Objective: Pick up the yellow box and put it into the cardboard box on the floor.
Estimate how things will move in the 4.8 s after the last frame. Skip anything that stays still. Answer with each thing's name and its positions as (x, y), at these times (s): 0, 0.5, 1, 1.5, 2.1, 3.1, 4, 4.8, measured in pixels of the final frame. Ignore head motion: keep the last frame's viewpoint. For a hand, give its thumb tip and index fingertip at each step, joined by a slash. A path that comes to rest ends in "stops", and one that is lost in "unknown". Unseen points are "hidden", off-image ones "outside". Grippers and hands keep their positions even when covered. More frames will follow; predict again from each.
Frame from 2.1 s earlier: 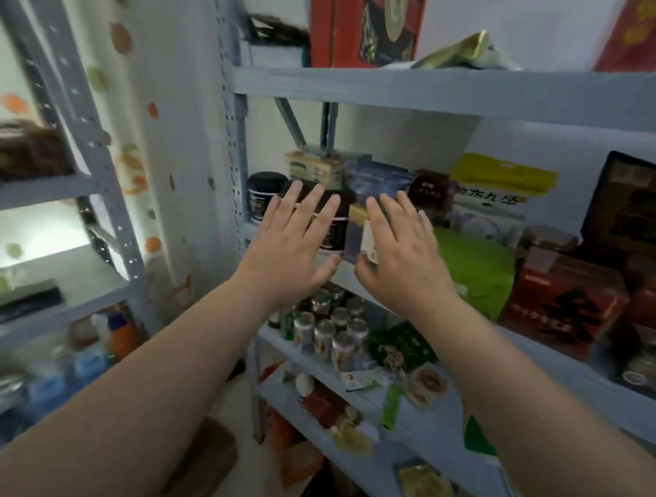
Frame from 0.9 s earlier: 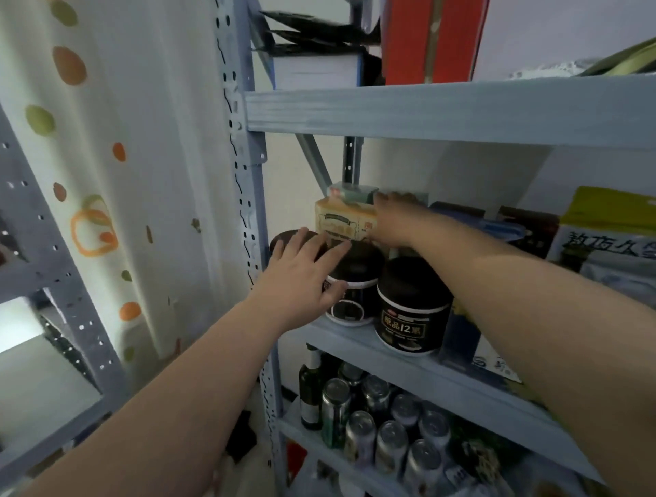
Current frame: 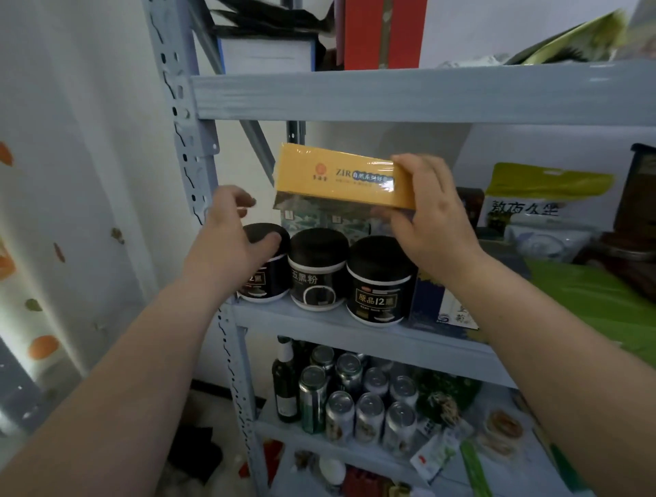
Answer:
yellow box with pear picture: (343, 180) (290, 254) outside outside outside outside outside outside
left hand: (280, 236)/(255, 201) (271, 277)/(238, 259) outside outside outside outside outside outside
right hand: (383, 207)/(397, 161) (391, 322)/(376, 286) (339, 407)/(343, 441) outside outside outside outside outside

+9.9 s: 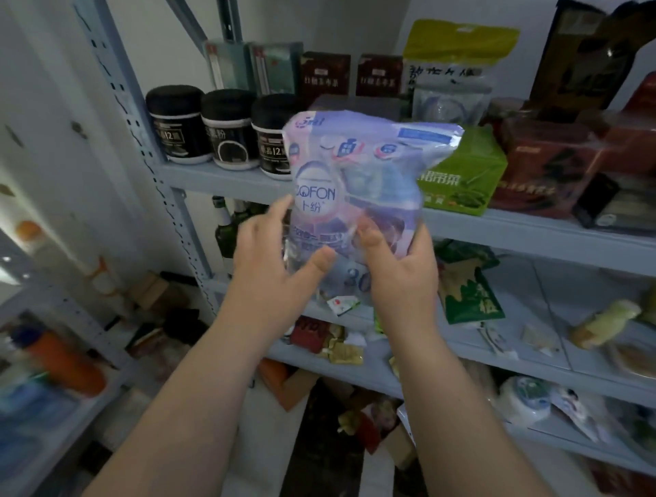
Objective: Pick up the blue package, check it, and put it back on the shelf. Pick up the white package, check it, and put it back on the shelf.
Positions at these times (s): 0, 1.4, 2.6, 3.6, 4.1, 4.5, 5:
blue and lilac pouch: (354, 200) (172, 223) outside (309, 67) (313, 70) (316, 58) (316, 58)
left hand: (337, 247)/(294, 198) (154, 222)/(225, 231) (227, 27)/outside (327, 146)/(335, 105) (325, 112)/(335, 84) (372, 65)/(382, 52) (442, 90)/(450, 60)
right hand: (361, 219)/(371, 213) (174, 258)/(247, 230) (350, 28)/outside (322, 87)/(324, 70) (327, 92)/(339, 77) (391, 93)/(389, 56) (475, 102)/(472, 78)

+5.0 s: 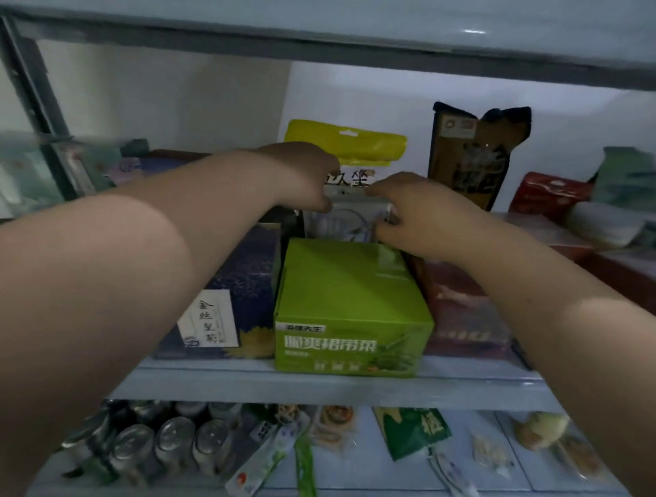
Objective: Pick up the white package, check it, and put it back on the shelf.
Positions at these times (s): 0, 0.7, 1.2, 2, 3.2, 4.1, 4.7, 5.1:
white pouch with purple logo: (346, 218) (359, 169) (396, 194) outside outside (424, 276) (343, 192) (341, 216)
left hand: (334, 204)/(337, 165) (334, 132)/(327, 132) (370, 141)/(363, 120) unknown
right hand: (376, 224)/(367, 191) (395, 200)/(409, 151) (394, 253)/(377, 206) outside outside (457, 289)/(460, 259) (363, 185)/(365, 166) (358, 210)/(340, 178)

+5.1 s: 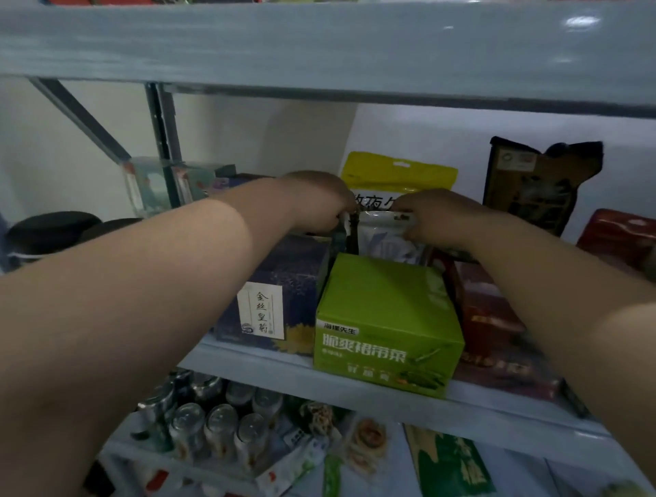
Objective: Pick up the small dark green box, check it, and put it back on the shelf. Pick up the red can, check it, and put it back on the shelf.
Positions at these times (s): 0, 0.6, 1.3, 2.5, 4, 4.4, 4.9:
small dark green box: (343, 234) (346, 235) (368, 190) (82, 472) (350, 207) (341, 239) (345, 241)
left hand: (330, 215)/(339, 214) (342, 238)/(347, 203) (360, 227)/(323, 147) (53, 476)/(101, 456) (321, 311)/(308, 237) (319, 316)/(309, 242) (322, 309)/(319, 234)
right hand: (404, 233)/(389, 203) (388, 234)/(387, 225) (350, 246)/(354, 188) (144, 469)/(116, 464) (346, 215)/(355, 175) (332, 241)/(340, 224) (364, 240)/(355, 203)

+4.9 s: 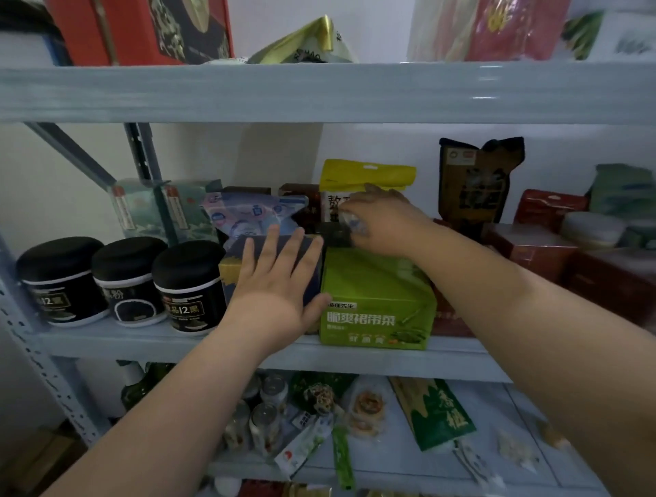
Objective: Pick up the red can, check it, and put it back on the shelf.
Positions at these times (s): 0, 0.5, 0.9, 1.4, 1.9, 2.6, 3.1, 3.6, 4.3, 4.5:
clear can with red label: (430, 231) (430, 231) (430, 231) (440, 229) (488, 198) (404, 297) (346, 311) (287, 323) (305, 371) (275, 386)
left hand: (330, 290)/(317, 232) (427, 258)/(422, 207) (466, 231)/(446, 211) (462, 241)/(458, 218) (520, 207)/(527, 154) (413, 343)/(371, 295) (375, 379)/(317, 310) (240, 357)/(306, 353) (286, 416)/(281, 368) (263, 449)/(218, 366)
right hand: (351, 234)/(339, 204) (464, 244)/(457, 207) (490, 243)/(480, 238) (488, 245)/(478, 244) (467, 241)/(488, 183) (433, 300)/(383, 277) (362, 322)/(364, 282) (312, 360)/(324, 297) (308, 349)/(340, 317) (313, 358)/(313, 343)

